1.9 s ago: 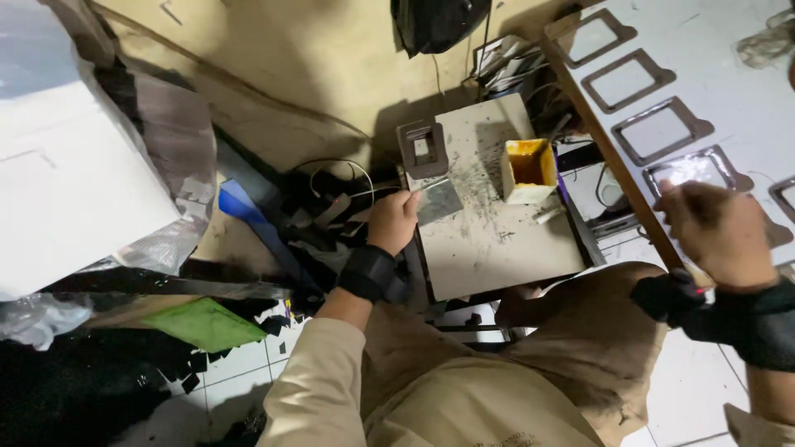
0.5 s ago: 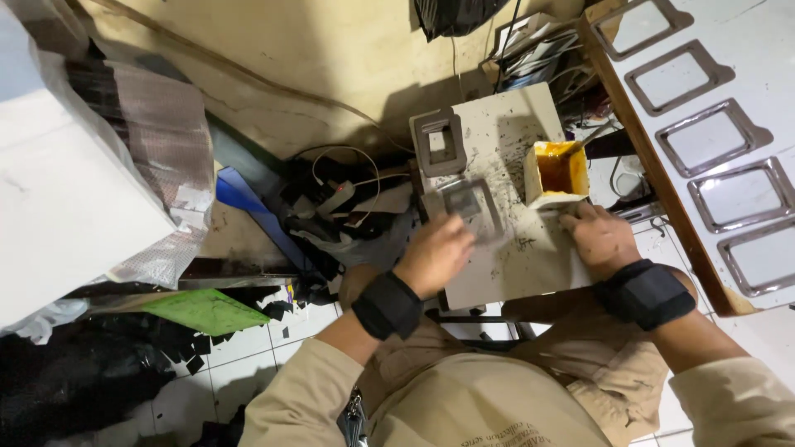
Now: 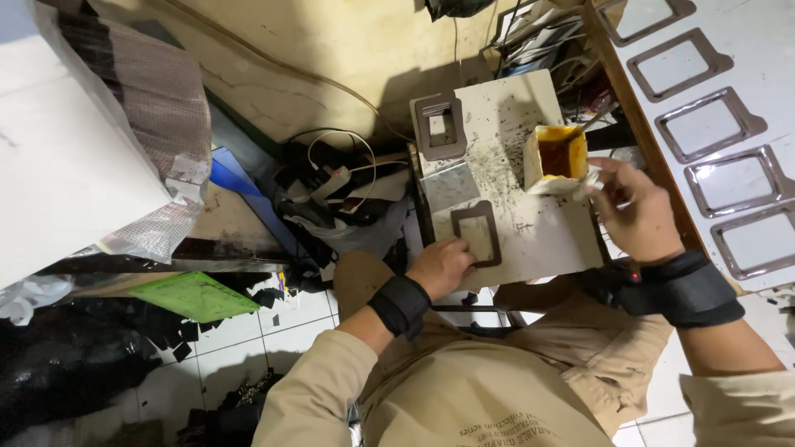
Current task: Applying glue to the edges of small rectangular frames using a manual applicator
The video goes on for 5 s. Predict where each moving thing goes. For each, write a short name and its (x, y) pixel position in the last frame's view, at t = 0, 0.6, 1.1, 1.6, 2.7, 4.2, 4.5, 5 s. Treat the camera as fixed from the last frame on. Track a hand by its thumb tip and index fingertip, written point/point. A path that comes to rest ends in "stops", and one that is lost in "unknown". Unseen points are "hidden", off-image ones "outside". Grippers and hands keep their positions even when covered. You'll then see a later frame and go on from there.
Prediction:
small white glue applicator stick: (589, 183) (565, 167) (570, 169) (532, 203) (467, 215) hidden hidden hidden
left hand: (477, 268)/(466, 265) (455, 247)/(457, 226) (456, 242)/(457, 225) (462, 233)/(465, 215) (460, 224)/(460, 215) (467, 219)/(474, 194) (454, 236)/(460, 222) (457, 258)/(460, 253)
right hand: (576, 191)/(590, 186) (567, 169)/(573, 158) (570, 168)/(574, 156) (540, 198)/(533, 183) (476, 217)/(474, 205) (475, 257)/(473, 254) (472, 255)/(475, 254) (475, 286)/(489, 270)

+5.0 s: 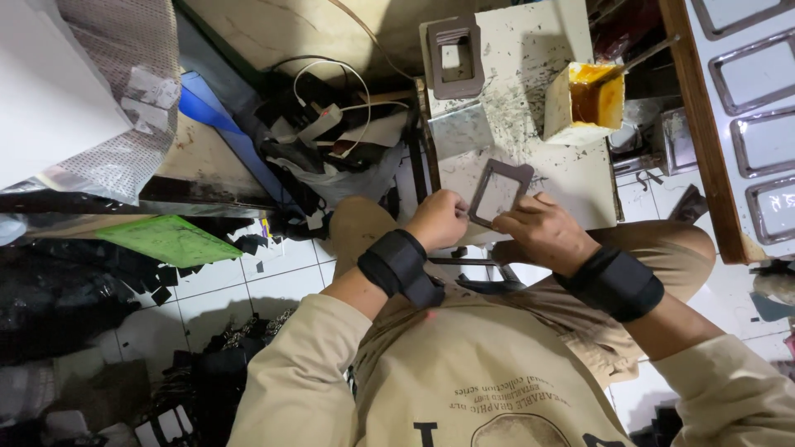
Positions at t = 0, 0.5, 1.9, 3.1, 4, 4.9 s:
brown rectangular frame: (499, 195) (502, 194) (526, 210) (504, 199) (500, 191) (496, 183)
small white glue applicator stick: hidden hidden (599, 118) (491, 164) (494, 180) (516, 186)
left hand: (462, 218)/(465, 213) (469, 214)/(471, 208) (529, 240)/(492, 183) (489, 208)/(474, 164) (495, 226)/(473, 155) (478, 223)/(469, 196)
right hand: (486, 248)/(503, 232) (499, 239)/(506, 231) (604, 116)/(608, 102) (493, 169)/(492, 156) (495, 184)/(495, 174) (516, 191)/(513, 180)

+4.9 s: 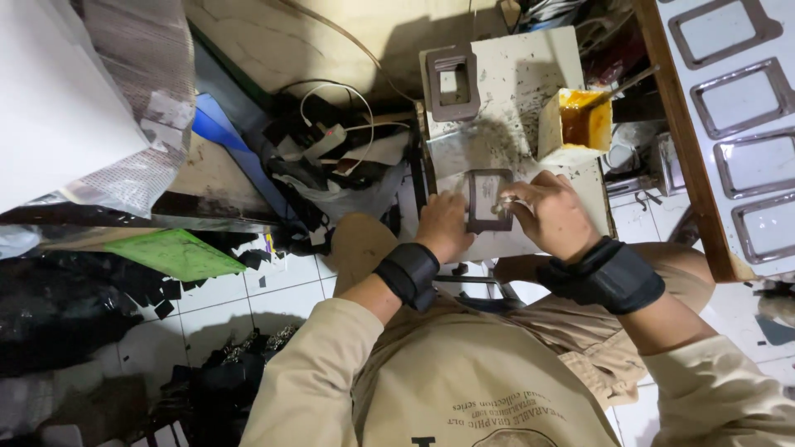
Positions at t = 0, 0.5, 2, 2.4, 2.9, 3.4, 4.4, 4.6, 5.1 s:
brown rectangular frame: (489, 200) (500, 198) (501, 192) (500, 195) (494, 205) (479, 224) stops
small white glue applicator stick: (507, 202) (497, 203) hidden hidden (547, 174) (561, 169) (573, 157) (578, 155) (582, 137)
left hand: (473, 239)/(463, 212) (475, 223)/(469, 205) (472, 219)/(461, 207) (469, 220)/(460, 204) (472, 197)/(473, 194) (488, 184)/(496, 188) (444, 139)/(441, 110) (451, 146)/(434, 134) (449, 179)/(439, 164)
right hand: (507, 207)/(504, 197) (496, 206)/(492, 198) (493, 213)/(496, 225) (514, 215)/(509, 215) (538, 179)/(545, 173) (557, 174)/(562, 165) (581, 160)/(584, 145) (591, 156)/(595, 143) (587, 142)/(590, 127)

